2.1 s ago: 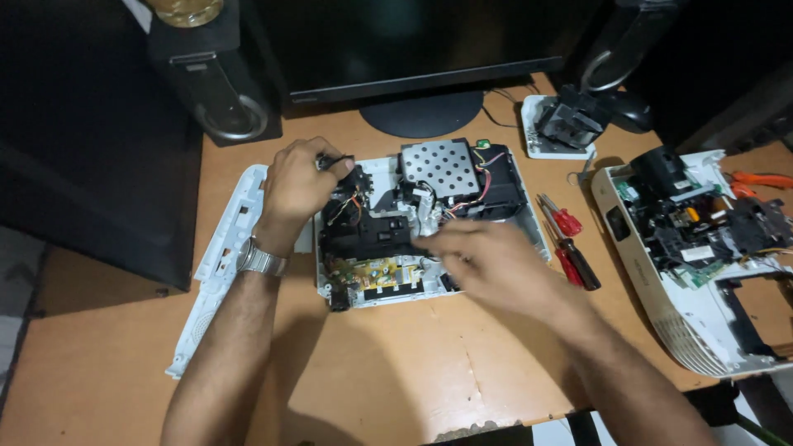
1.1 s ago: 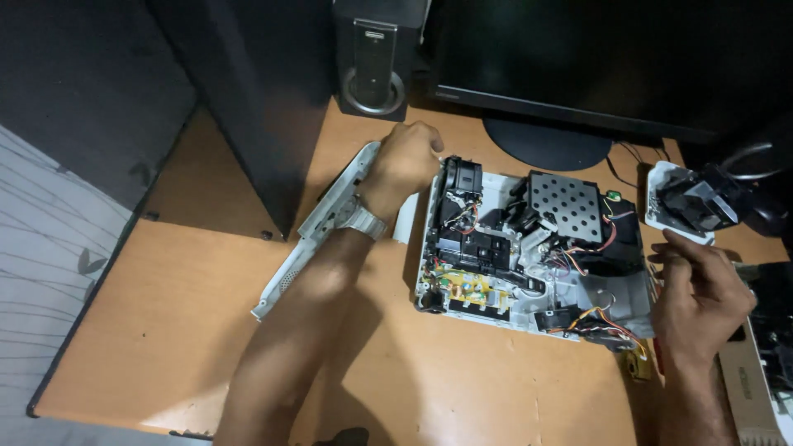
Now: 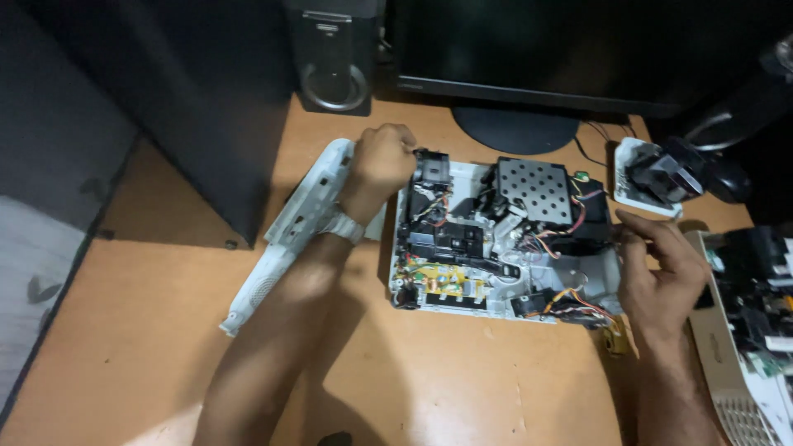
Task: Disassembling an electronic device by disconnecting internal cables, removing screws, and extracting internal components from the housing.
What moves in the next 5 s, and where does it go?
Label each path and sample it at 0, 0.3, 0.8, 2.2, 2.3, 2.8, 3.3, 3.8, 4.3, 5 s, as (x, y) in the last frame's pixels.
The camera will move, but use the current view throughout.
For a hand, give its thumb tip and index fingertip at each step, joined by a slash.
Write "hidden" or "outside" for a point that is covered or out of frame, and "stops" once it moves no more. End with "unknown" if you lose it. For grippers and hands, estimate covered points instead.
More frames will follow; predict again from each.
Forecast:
left hand: (399, 153)/(417, 144) (444, 154)/(412, 140) (446, 164)/(432, 134) (469, 224)/(475, 234) (471, 222)/(478, 231) (474, 223)/(477, 228) (481, 226)/(480, 233) (479, 231)/(480, 237) (473, 245)/(483, 241) (467, 253)/(479, 244)
right hand: (636, 231)/(621, 215) (638, 232)/(623, 216) (640, 230)/(627, 209) (633, 233)/(620, 214) (632, 233)/(618, 215) (628, 233)/(614, 218) (630, 232)/(613, 218) (628, 232)/(613, 220) (629, 232)/(615, 220) (620, 234)/(605, 226)

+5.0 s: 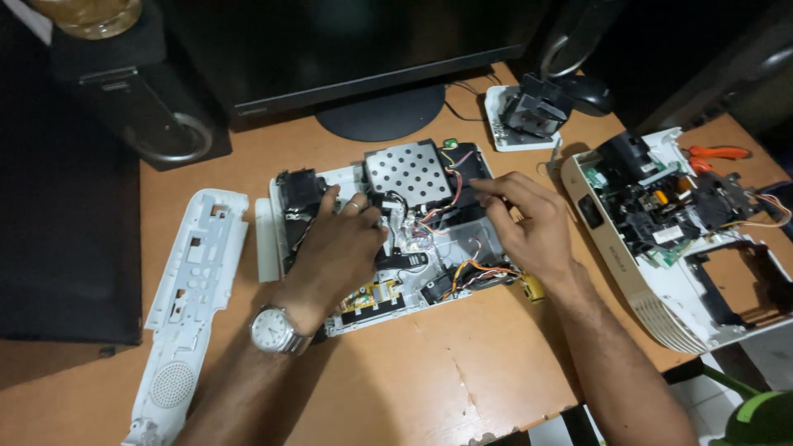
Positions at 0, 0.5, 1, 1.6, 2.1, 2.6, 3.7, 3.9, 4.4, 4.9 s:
left hand: (370, 255)/(381, 240) (369, 265)/(378, 247) (368, 260)/(377, 247) (365, 257)/(376, 250) (355, 267)/(369, 256) (350, 260)/(365, 258) (376, 243)/(373, 245) (375, 253)/(374, 254) (369, 262)/(372, 251) (344, 249)/(366, 257)
right hand: (486, 191)/(468, 190) (483, 197)/(465, 196) (493, 194)/(473, 190) (573, 161)/(556, 139) (574, 151)/(554, 144) (557, 160)/(538, 148) (537, 171)/(516, 154) (535, 172)/(515, 155) (527, 175)/(508, 159) (515, 179)/(499, 169)

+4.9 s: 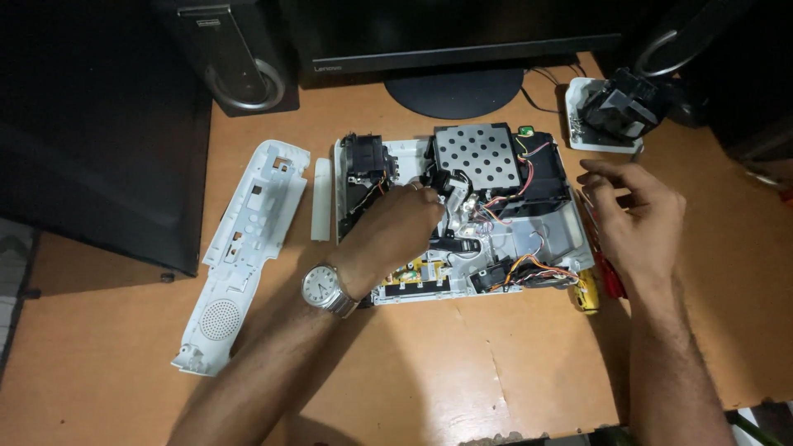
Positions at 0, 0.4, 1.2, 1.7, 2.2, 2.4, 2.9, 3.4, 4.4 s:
left hand: (399, 223)/(419, 235) (409, 219)/(420, 238) (402, 225)/(417, 230) (402, 218)/(416, 232) (418, 222)/(420, 228) (415, 221)/(418, 232) (428, 218)/(416, 230) (417, 225)/(421, 223) (423, 218)/(421, 223)
right hand: (600, 179)/(582, 165) (581, 187)/(571, 177) (578, 190)/(572, 182) stops

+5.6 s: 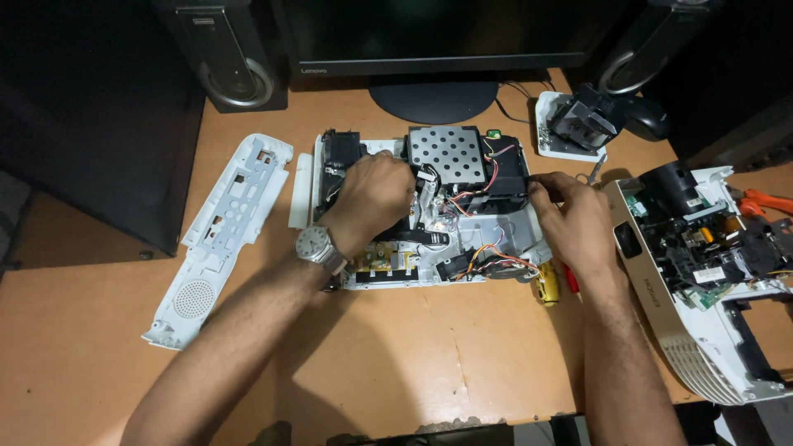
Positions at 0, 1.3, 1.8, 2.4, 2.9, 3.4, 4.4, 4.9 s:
left hand: (402, 192)/(399, 202) (403, 183)/(400, 196) (398, 178)/(399, 191) (398, 177)/(400, 188) (401, 181)/(392, 191) (393, 197)/(392, 205) (362, 222)/(367, 212) (358, 223)/(362, 212)
right hand: (537, 187)/(535, 180) (536, 188)/(533, 179) (536, 186)/(533, 179) (549, 180)/(547, 177) (609, 179)/(603, 168) (573, 170)/(569, 160) (544, 148)/(544, 142) (558, 144)/(554, 137)

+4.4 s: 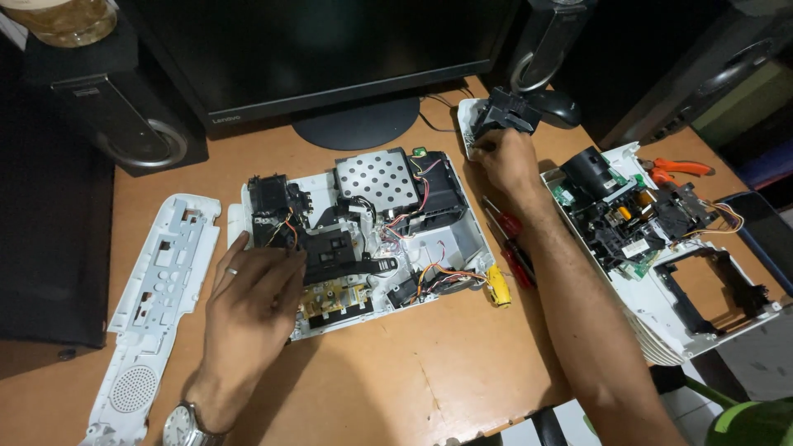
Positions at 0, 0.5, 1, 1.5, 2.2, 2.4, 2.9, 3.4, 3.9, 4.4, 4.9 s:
yellow-handled screwdriver: (497, 282) (497, 282) (497, 282) (497, 282) (497, 282) (497, 282) (497, 282) (497, 282) (528, 217) (578, 146) (541, 161)
small metal screw: hidden hidden hidden hidden hidden (410, 207) (410, 217) (399, 226) (407, 223) (393, 204) (384, 214)
left hand: (299, 269)/(303, 258) (297, 270)/(298, 258) (293, 271)/(297, 261) (295, 271)/(296, 260) (358, 255)/(358, 234) (396, 233)/(405, 209) (402, 222)/(407, 210) (393, 233)/(388, 227) (400, 232)/(402, 220) (377, 217)/(387, 204) (376, 216)/(388, 203)
right hand: (473, 154)/(472, 147) (484, 148)/(479, 141) (473, 155)/(473, 150) (474, 147)/(483, 156) (464, 166)/(456, 169) (422, 207)/(413, 207) (445, 197)/(442, 190) (477, 214)/(470, 207) (538, 159)/(523, 143) (504, 157)/(478, 155) (466, 177)/(443, 185)

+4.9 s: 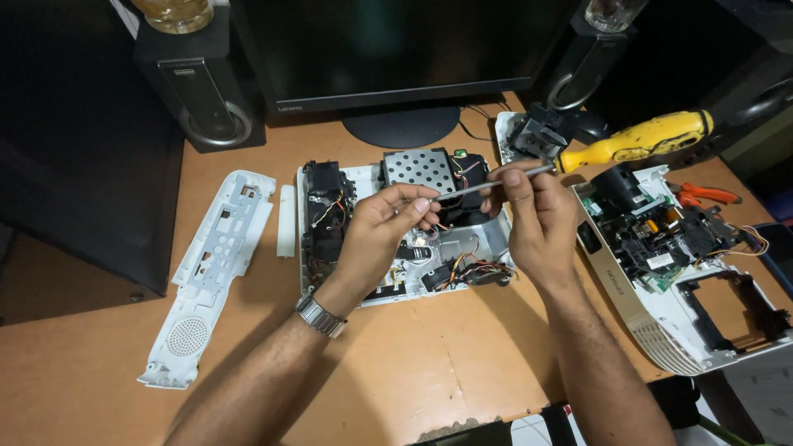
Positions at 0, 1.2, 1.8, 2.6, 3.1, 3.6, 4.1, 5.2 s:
yellow-handled screwdriver: (589, 156) (469, 147) (443, 176) (413, 185) (407, 184) (410, 196) (407, 174) (419, 183)
small metal screw: (434, 199) (401, 225) hidden hidden hidden hidden hidden hidden
left hand: (425, 202)/(436, 192) (395, 195)/(416, 187) (387, 192)/(406, 186) (424, 210)/(423, 170) (415, 200)/(432, 188) (417, 230)/(421, 203) (373, 237)/(381, 247) (361, 256)/(382, 263)
right hand: (515, 170)/(491, 177) (428, 184)/(429, 180) (422, 212)/(419, 206) (416, 209)/(433, 226) (452, 203)/(424, 120) (387, 172)/(447, 156) (402, 195)/(441, 154) (397, 211)/(432, 160)

